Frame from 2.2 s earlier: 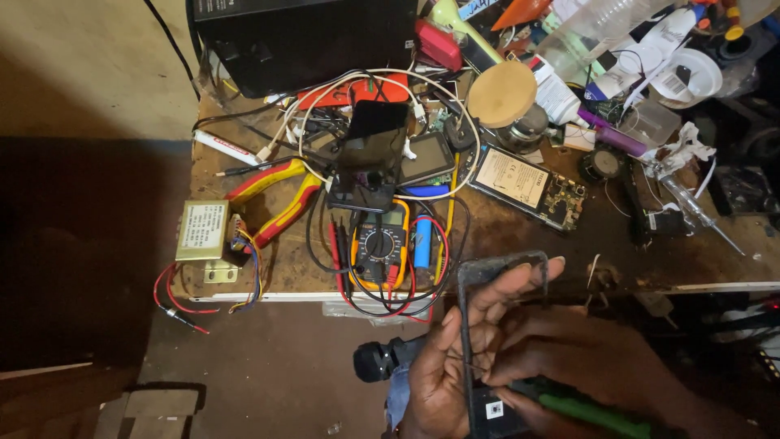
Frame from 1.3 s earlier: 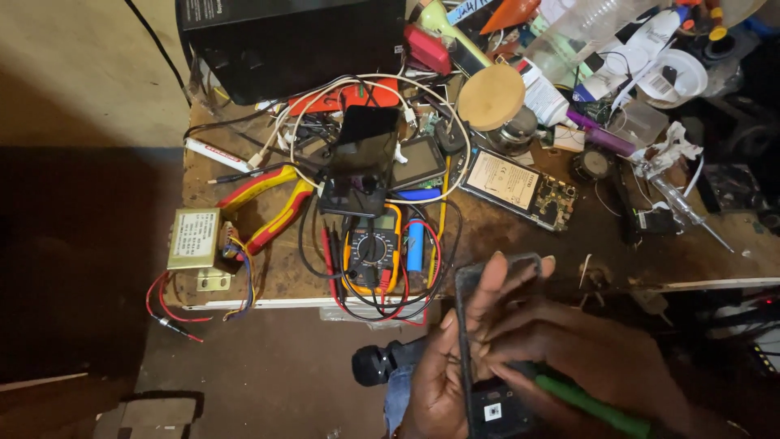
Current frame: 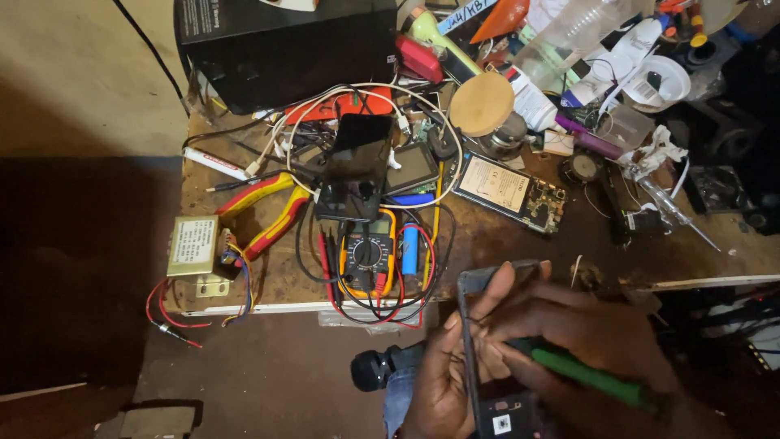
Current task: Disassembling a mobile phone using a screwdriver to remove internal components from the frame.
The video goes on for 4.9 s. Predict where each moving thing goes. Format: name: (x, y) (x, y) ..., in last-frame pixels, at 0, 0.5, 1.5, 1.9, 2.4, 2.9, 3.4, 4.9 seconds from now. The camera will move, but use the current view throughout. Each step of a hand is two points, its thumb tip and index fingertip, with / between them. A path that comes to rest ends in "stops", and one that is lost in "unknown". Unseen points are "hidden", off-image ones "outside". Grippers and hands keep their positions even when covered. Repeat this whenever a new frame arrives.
black plastic phone frame: (507, 361) (494, 348) (511, 347) (519, 356) (517, 358) stops
green-handled screwdriver: (573, 371) (558, 391) (619, 359) (595, 346) (588, 341) (592, 338) (589, 323) (590, 337)
left hand: (457, 317)/(509, 269) (426, 322)/(498, 267) (474, 326)/(497, 313) (480, 327)/(493, 296) (474, 322)/(498, 291) (475, 324)/(497, 304) (475, 325)/(495, 296) (474, 325)/(495, 294)
right hand: (500, 354)/(482, 342) (483, 381)/(471, 377) (547, 351)/(520, 334) (521, 349)/(501, 335) (520, 344)/(503, 342) (522, 341)/(500, 347) (538, 336)/(510, 336) (523, 344)/(501, 344)

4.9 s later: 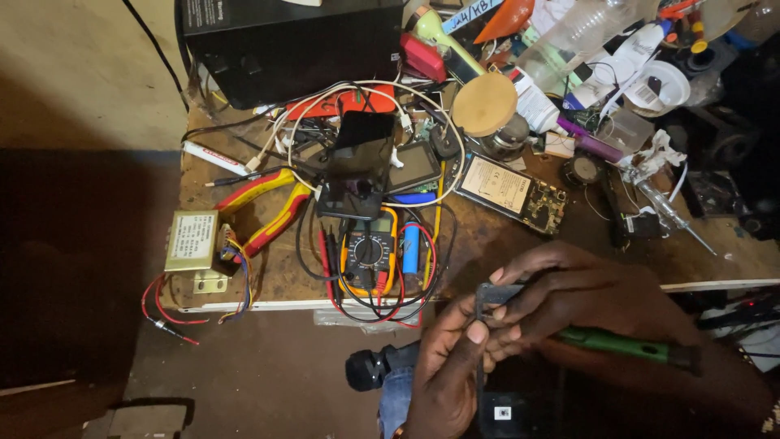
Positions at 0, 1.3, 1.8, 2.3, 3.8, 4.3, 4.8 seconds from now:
green-handled screwdriver: (597, 340) (599, 322) (604, 332) (608, 332) (618, 317) (624, 322) (623, 323)
left hand: (477, 327)/(497, 295) (486, 328)/(508, 291) (491, 331)/(510, 306) (490, 330)/(514, 314) (480, 326)/(501, 293) (476, 316)/(507, 289) (475, 321)/(502, 293)
right hand: (530, 347)/(507, 346) (539, 337)/(526, 335) (545, 345)/(531, 352) (548, 353)/(545, 358) (565, 330)/(543, 338) (545, 326)/(551, 338) (540, 320)/(540, 324)

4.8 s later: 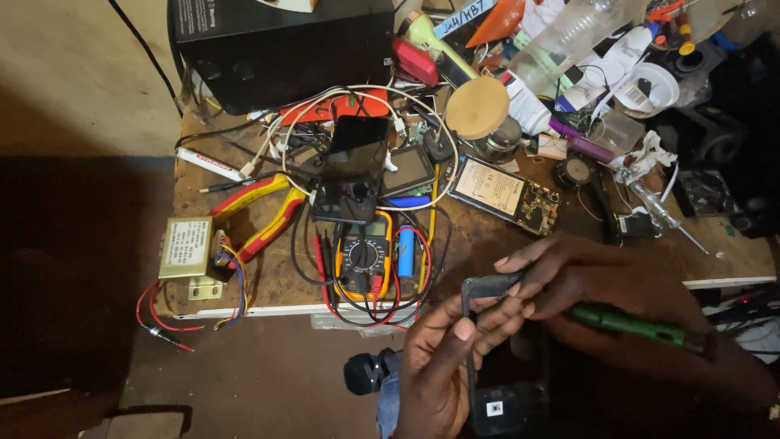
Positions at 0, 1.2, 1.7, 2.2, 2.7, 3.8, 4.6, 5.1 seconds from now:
green-handled screwdriver: (609, 321) (610, 294) (586, 319) (579, 317) (571, 309) (569, 312) (585, 304) (560, 336)
left hand: (466, 322)/(493, 293) (473, 314)/(503, 283) (470, 319)/(492, 296) (469, 324)/(489, 292) (467, 323)/(482, 285) (469, 322)/(488, 289) (490, 356)/(498, 281) (486, 344)/(489, 276)
right hand: (529, 320)/(529, 324) (557, 310)/(534, 296) (514, 324)/(506, 331) (508, 326)/(502, 332) (503, 319)/(508, 324) (502, 332)/(512, 336) (513, 316)/(512, 298) (488, 354)/(493, 337)

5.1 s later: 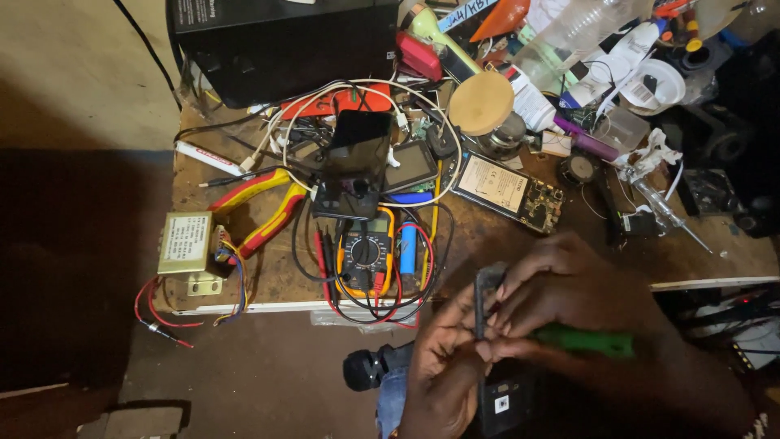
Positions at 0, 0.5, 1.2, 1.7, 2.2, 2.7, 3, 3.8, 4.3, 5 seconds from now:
black plastic phone frame: (507, 348) (505, 338) (514, 349) (514, 351) (510, 351) (512, 350) (514, 351) (495, 330) (485, 328) (485, 330)
green-handled screwdriver: (570, 338) (569, 355) (587, 319) (590, 329) (581, 342) (588, 332) (594, 312) (542, 380) (511, 389) (488, 399)
left hand: (494, 344)/(496, 275) (492, 331)/(493, 269) (495, 341)/(491, 278) (497, 338)/(493, 280) (491, 341)/(487, 281) (495, 341)/(488, 281) (497, 342)/(500, 281) (458, 309)/(482, 288) (434, 310)/(443, 293) (429, 314)/(433, 292)
right hand: (496, 355)/(501, 338) (504, 346)/(505, 343) (509, 323)/(521, 323) (517, 334)/(514, 331) (512, 337)/(513, 338) (514, 327)/(520, 323) (507, 305)/(526, 315) (475, 340)/(478, 326) (459, 349)/(460, 334) (438, 358)/(445, 329)

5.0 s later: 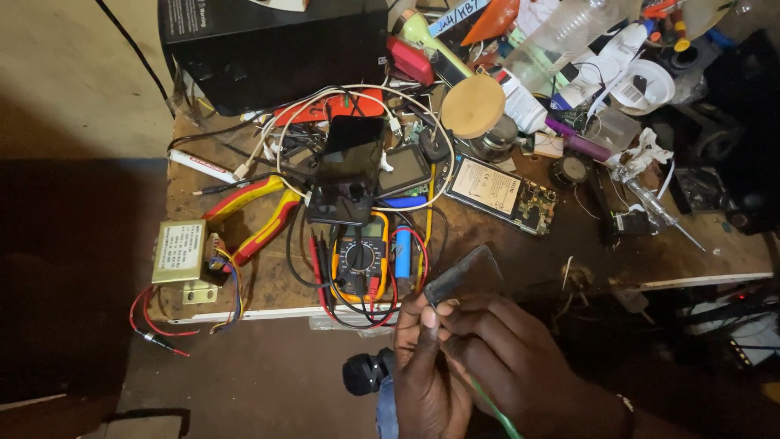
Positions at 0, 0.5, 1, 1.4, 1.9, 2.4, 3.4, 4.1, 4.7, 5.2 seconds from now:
green-handled screwdriver: (486, 401) (492, 416) (492, 420) (492, 417) (478, 394) (490, 388) (486, 394) (502, 373) (507, 377) (495, 379)
right hand: (436, 362)/(441, 332) (436, 360)/(440, 337) (443, 364)/(438, 340) (437, 356)/(441, 336) (438, 351)/(435, 323) (436, 356)/(442, 333) (437, 355)/(443, 331) (443, 348)/(443, 328) (450, 341)/(457, 340) (435, 341)/(452, 335)

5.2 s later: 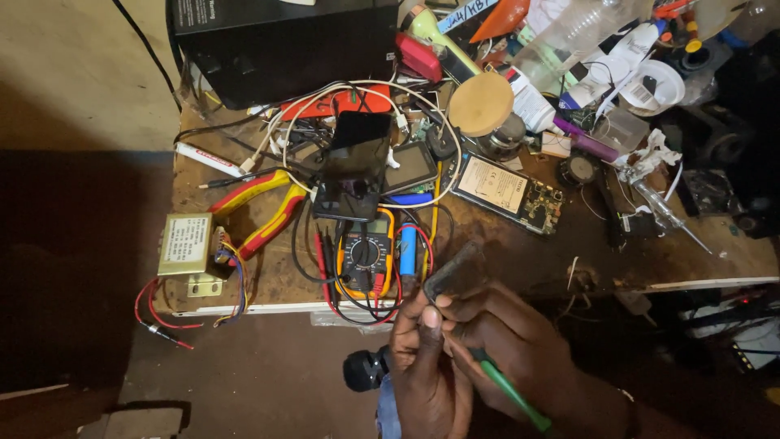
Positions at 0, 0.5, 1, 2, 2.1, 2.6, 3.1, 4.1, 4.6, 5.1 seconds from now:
black plastic phone frame: (480, 327) (482, 330) (479, 328) (483, 329) (484, 331) (478, 326) (491, 343) (508, 349) stops
green-handled screwdriver: (500, 380) (490, 391) (503, 380) (503, 381) (504, 380) (518, 351) (551, 290) (578, 285) (571, 292) (562, 296)
left hand: (428, 314)/(437, 286) (429, 318)/(436, 295) (423, 312)/(442, 293) (432, 316)/(442, 303) (436, 316)/(445, 303) (432, 312)/(437, 299) (428, 313)/(437, 302) (432, 299)/(443, 300) (452, 297)/(450, 302) (428, 295)/(440, 310)
right hand: (439, 341)/(457, 336) (442, 353)/(445, 330) (442, 341)/(452, 335) (448, 337)/(463, 334) (448, 333)/(465, 334) (456, 319)/(463, 313) (491, 285)/(470, 268) (514, 275)/(497, 299) (509, 284)/(489, 291) (506, 289)/(483, 298)

